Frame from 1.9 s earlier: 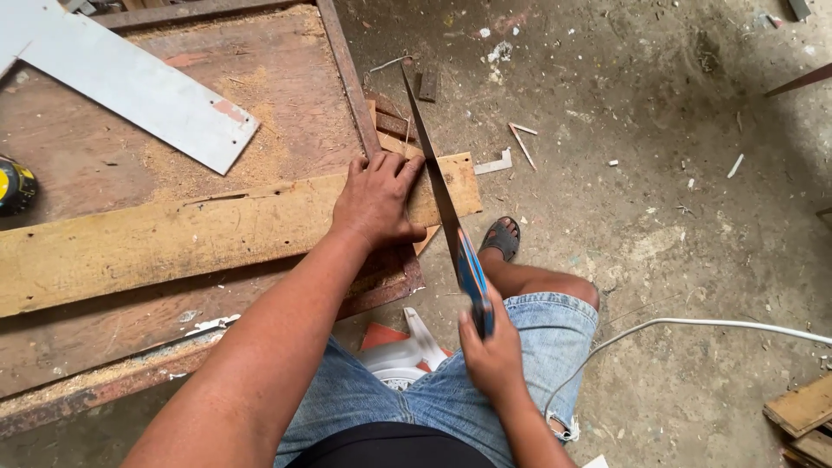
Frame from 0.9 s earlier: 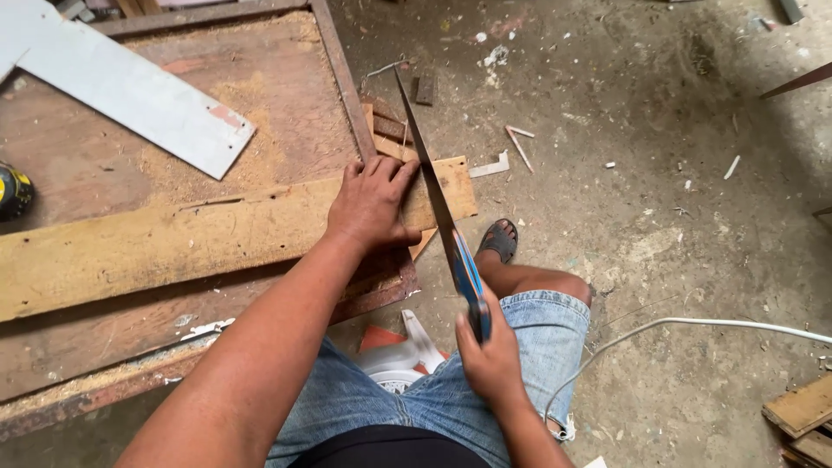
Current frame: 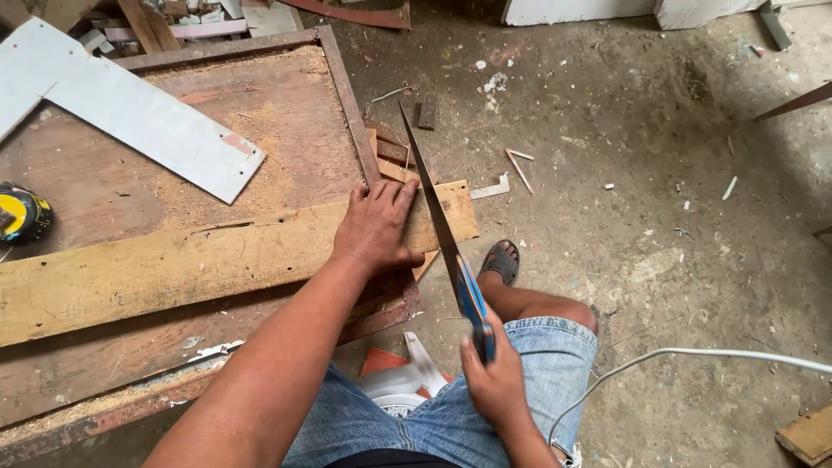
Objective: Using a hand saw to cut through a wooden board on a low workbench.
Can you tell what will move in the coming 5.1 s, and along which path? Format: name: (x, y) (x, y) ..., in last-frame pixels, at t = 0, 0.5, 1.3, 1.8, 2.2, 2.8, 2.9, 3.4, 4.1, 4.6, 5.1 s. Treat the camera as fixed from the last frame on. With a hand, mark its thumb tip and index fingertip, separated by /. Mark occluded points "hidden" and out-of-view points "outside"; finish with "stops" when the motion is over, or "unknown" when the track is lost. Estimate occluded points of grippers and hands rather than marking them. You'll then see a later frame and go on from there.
hand saw with blue handle: (449, 247) (464, 301) (449, 257) (464, 304) (433, 195) (460, 287) (447, 241) (463, 297) (459, 282) (459, 281) (443, 227)
left hand: (425, 260)/(415, 177) (429, 262)/(412, 178) (429, 261)/(419, 182) (434, 258)/(413, 181) (426, 266)/(411, 198) (436, 260)/(415, 184) (431, 258)/(415, 186) (435, 259)/(414, 186) (436, 260)/(414, 185) (436, 256)/(414, 184) (424, 257)/(414, 195)
right hand: (461, 336)/(469, 306) (478, 389)/(490, 359) (461, 345)/(472, 310) (477, 394)/(485, 357) (447, 272)/(460, 238) (473, 380)/(475, 359) (457, 327)/(466, 292) (480, 393)/(488, 358) (474, 375)/(481, 347) (473, 377)/(487, 344) (453, 312)/(463, 275)

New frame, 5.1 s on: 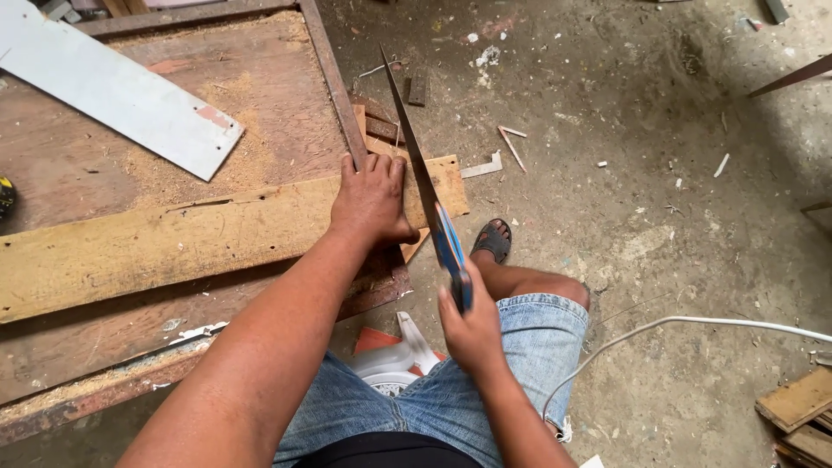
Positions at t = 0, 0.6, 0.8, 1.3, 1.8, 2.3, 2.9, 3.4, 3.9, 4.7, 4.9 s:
hand saw with blue handle: (430, 200) (421, 167) (422, 169) (445, 243) (451, 264) (433, 212) (428, 200) (424, 176) (444, 233) (422, 169) (432, 209)
right hand: (441, 287)/(451, 249) (436, 248)/(445, 217) (436, 249)/(445, 214) (459, 335)/(466, 308) (467, 359)/(474, 333) (446, 301)/(453, 272) (446, 288)/(456, 253) (439, 261)/(453, 229) (459, 327)/(467, 306) (431, 261)/(444, 236) (449, 298)/(458, 265)

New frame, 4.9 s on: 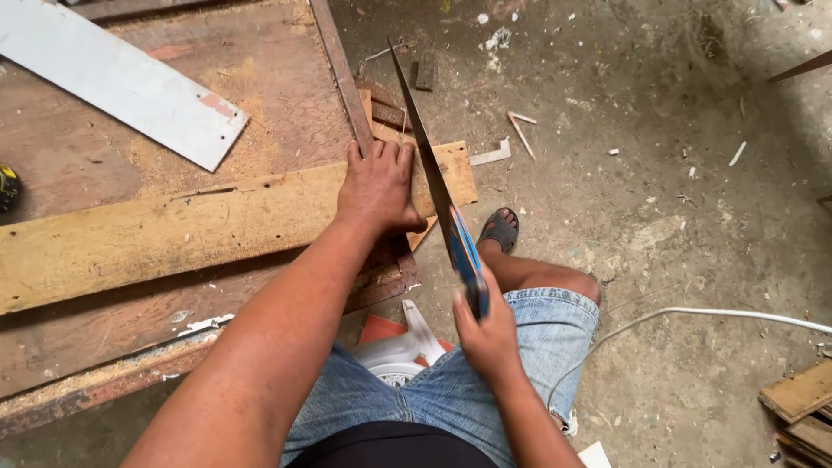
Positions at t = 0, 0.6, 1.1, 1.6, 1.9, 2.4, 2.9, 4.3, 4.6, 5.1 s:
hand saw with blue handle: (441, 200) (432, 182) (428, 157) (444, 212) (438, 195) (429, 156) (440, 195) (425, 151) (459, 262) (449, 226)
right hand: (457, 292)/(467, 258) (447, 272)/(458, 238) (441, 245)/(453, 218) (458, 302)/(469, 268) (452, 287)/(462, 248) (443, 240)/(453, 206) (452, 285)/(464, 252) (437, 244)/(452, 208) (474, 360)/(488, 325) (459, 319)/(475, 285)

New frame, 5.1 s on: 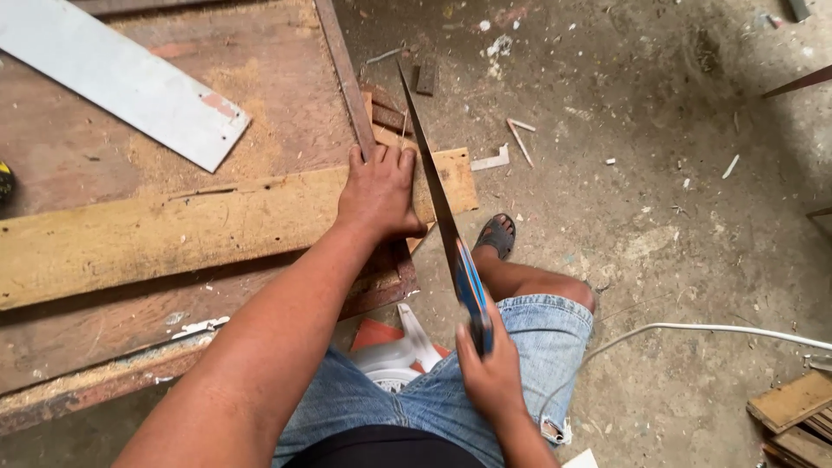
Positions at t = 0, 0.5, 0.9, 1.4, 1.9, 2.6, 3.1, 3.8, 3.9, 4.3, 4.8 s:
hand saw with blue handle: (450, 231) (434, 173) (443, 221) (458, 269) (430, 158) (430, 154) (430, 156) (431, 150) (430, 153) (446, 234) (433, 174)
long yellowish wooden board: (233, 225) (233, 225) (233, 225) (233, 223) (231, 224) (226, 225) (228, 226) (218, 225) (212, 227) (225, 223) (225, 223)
right hand: (458, 326)/(473, 291) (442, 263)/(445, 240) (453, 313)/(462, 284) (474, 370)/(486, 337) (435, 248)/(447, 219) (447, 233)/(459, 198) (446, 225)/(458, 188) (447, 232)/(460, 197) (444, 233)/(456, 195) (458, 327)/(477, 292) (445, 257)/(462, 222)

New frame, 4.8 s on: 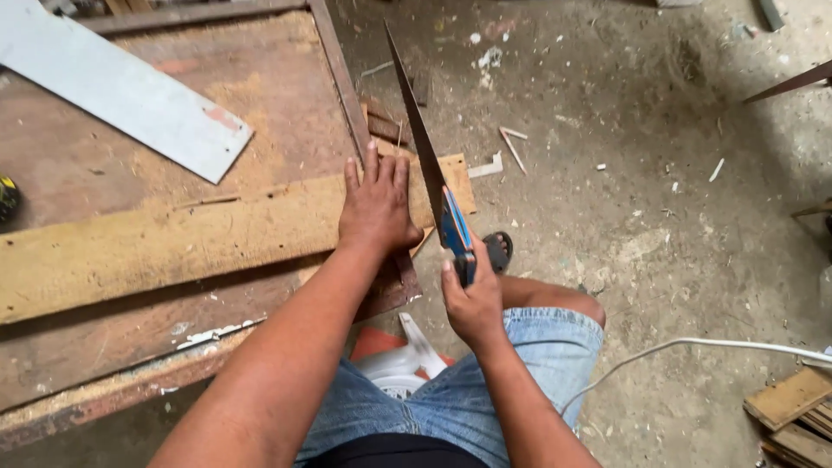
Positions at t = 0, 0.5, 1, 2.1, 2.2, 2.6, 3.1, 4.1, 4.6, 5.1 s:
hand saw with blue handle: (434, 182) (429, 174) (450, 254) (435, 189) (445, 230) (452, 261) (449, 258) (472, 268) (457, 264) (443, 221)
right hand: (447, 262)/(462, 228) (441, 251)/(455, 218) (465, 344)/(477, 306) (448, 271)/(458, 237) (458, 317)/(469, 281) (463, 348)/(478, 312) (460, 359)/(475, 310) (485, 353)/(501, 324) (474, 355)/(490, 321) (458, 306)/(468, 274)

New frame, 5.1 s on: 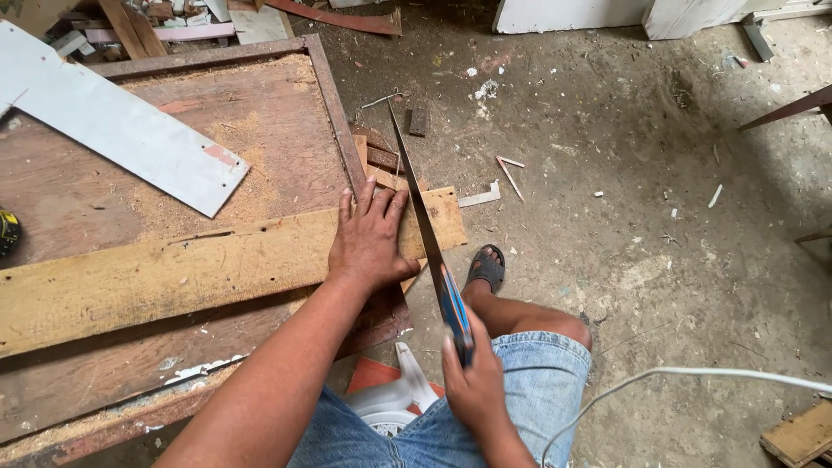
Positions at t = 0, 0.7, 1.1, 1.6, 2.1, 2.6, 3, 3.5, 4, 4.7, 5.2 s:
hand saw with blue handle: (433, 254) (421, 206) (453, 323) (421, 210) (426, 223) (442, 284) (447, 308) (423, 213) (419, 196) (459, 324) (412, 174)
long yellowish wooden board: (227, 268) (225, 268) (233, 266) (229, 268) (232, 267) (236, 265) (237, 262) (231, 266) (229, 249) (234, 239) (230, 239)
left hand: (424, 269)/(405, 188) (407, 269)/(397, 194) (413, 261)/(400, 187) (408, 267)/(397, 194) (412, 264)/(397, 193) (412, 259)/(400, 186) (413, 256)/(398, 185) (410, 265)/(397, 193) (407, 246)/(393, 173) (412, 230)/(391, 158) (409, 230)/(389, 157)
right hand: (447, 339)/(459, 307) (434, 289)/(444, 255) (467, 413)/(481, 373) (438, 287)/(442, 253) (440, 301)/(445, 266) (452, 373)/(465, 332) (458, 401)/(467, 361) (441, 296)/(446, 259) (436, 271)/(441, 237) (479, 412)/(486, 372) (427, 248)/(440, 211)

